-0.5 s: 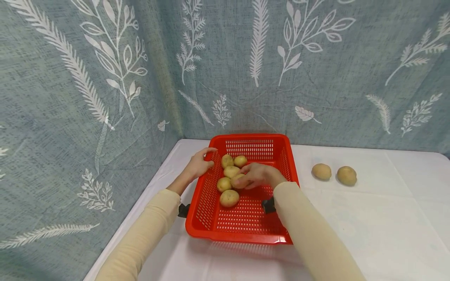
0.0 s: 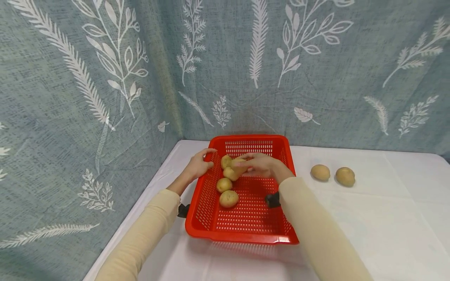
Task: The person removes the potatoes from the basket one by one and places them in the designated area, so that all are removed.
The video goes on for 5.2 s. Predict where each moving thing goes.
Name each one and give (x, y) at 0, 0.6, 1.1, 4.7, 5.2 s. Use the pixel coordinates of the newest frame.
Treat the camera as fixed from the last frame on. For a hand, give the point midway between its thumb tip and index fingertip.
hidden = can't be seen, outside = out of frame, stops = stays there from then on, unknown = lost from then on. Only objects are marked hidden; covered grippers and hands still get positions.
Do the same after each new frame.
oblong potato: (238, 165) (266, 145) (297, 133) (365, 177) (364, 178)
right hand: (228, 162) (256, 140) (286, 128) (350, 170) unknown

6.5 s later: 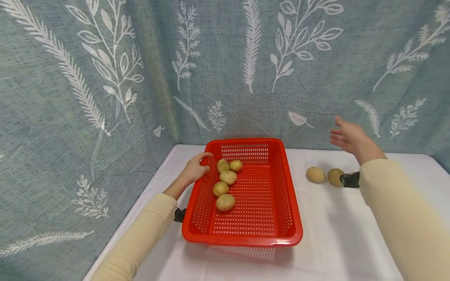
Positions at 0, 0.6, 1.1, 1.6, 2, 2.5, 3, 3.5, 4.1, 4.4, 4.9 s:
right hand: (324, 119) (289, 119) (270, 124) (256, 131) (245, 138) (241, 146) (237, 153) (232, 158) (231, 161) (229, 161) (227, 161)

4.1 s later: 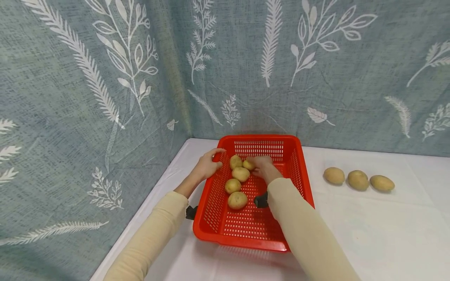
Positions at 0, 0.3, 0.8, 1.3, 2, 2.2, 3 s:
small round yellow potato: (249, 164) (249, 164) (249, 164) (256, 162) (269, 143) (274, 141) (312, 130)
right hand: (244, 158) (242, 158) (239, 158) (247, 157) (260, 139) (264, 136) (300, 125)

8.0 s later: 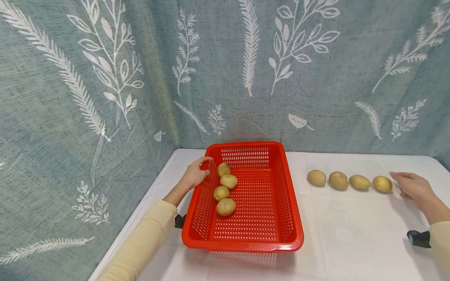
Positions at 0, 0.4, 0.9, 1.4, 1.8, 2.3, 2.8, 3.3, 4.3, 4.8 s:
right hand: (386, 173) (389, 161) (382, 145) unknown

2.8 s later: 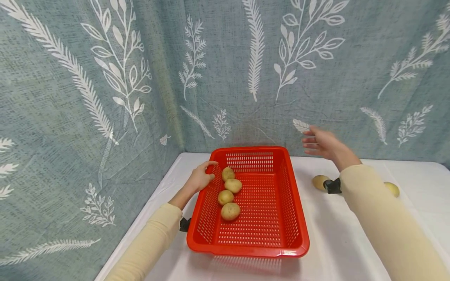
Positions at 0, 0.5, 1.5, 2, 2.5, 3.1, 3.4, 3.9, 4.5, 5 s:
right hand: (295, 130) (275, 130) (235, 149) (230, 152) (237, 159) (230, 171) (226, 174) (223, 180) (222, 181) (226, 174)

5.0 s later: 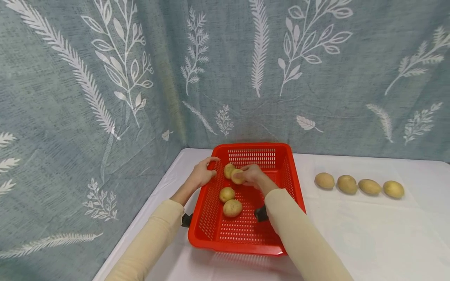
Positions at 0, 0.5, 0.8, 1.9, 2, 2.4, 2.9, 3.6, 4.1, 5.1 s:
pale oval potato: (238, 176) (247, 161) (256, 149) (305, 149) (309, 152) (319, 160) (324, 169) (327, 190) (326, 199) (328, 200)
right hand: (228, 171) (236, 157) (246, 145) (295, 144) (298, 147) (308, 156) (312, 164) (315, 184) (311, 193) (318, 188)

